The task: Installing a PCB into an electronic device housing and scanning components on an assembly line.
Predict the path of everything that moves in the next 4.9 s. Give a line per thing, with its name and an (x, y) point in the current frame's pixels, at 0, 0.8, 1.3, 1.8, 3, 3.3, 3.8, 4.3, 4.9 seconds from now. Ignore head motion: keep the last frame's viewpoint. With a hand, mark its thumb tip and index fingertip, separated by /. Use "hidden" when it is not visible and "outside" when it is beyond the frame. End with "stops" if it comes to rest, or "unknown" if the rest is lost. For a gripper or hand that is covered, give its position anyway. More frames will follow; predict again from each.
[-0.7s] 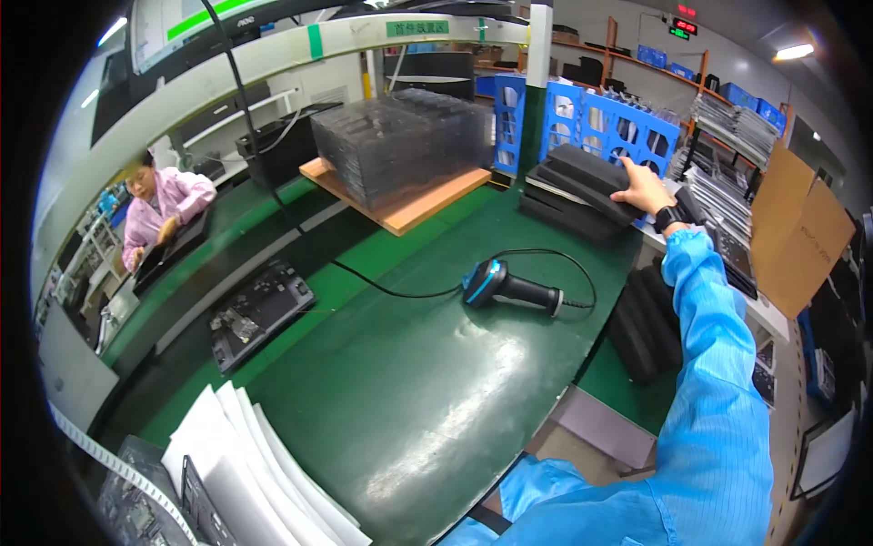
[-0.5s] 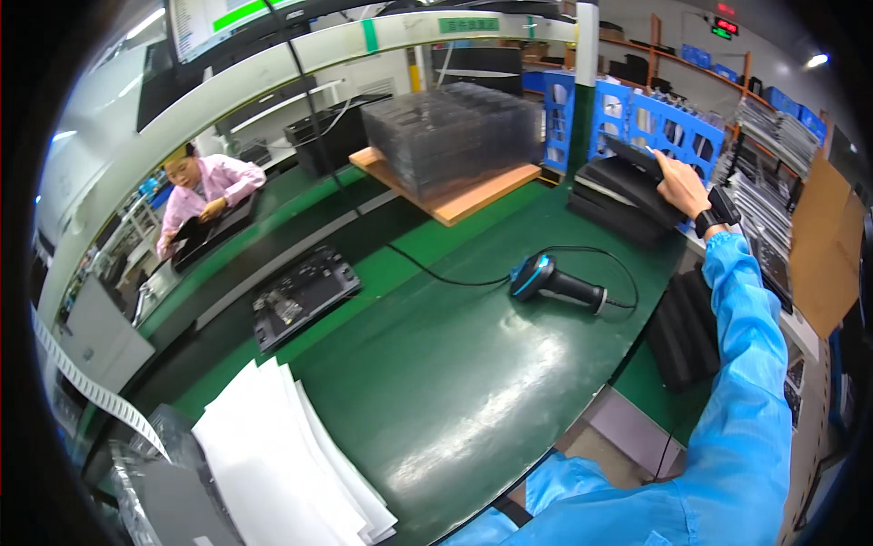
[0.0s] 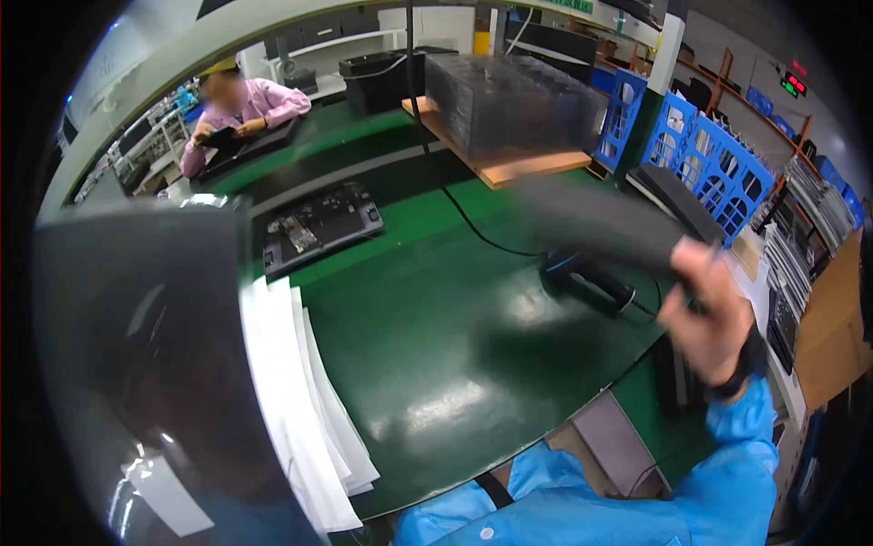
black foam pad: (600, 221) (448, 358) stops
grey laptop lid with protective film: (150, 382) (466, 394) stops
white protective sheet: (284, 403) (284, 403) (284, 430) hidden hidden hidden hidden hidden hidden
black and blue barcode scanner: (584, 274) (584, 274) (584, 274) (584, 274) (576, 359) (571, 377) (587, 376) (581, 384) (555, 363)
small barcode sticker: hidden (568, 323) (500, 413) (503, 402) (503, 402) (503, 402) (503, 402) (503, 402) hidden
left hand: outside (415, 434)/(384, 400) outside/(297, 545) outside (133, 503)/(129, 505) (114, 464)/(98, 455) outside (409, 466)/(429, 469) (412, 468)/(425, 476)
right hand: (681, 286)/(687, 252) (566, 353)/(572, 325) (512, 409)/(523, 415) (578, 297)/(606, 300) (594, 383)/(567, 365) (593, 401)/(580, 380) (617, 396)/(620, 378) (612, 405)/(613, 388) (575, 382)/(573, 360)

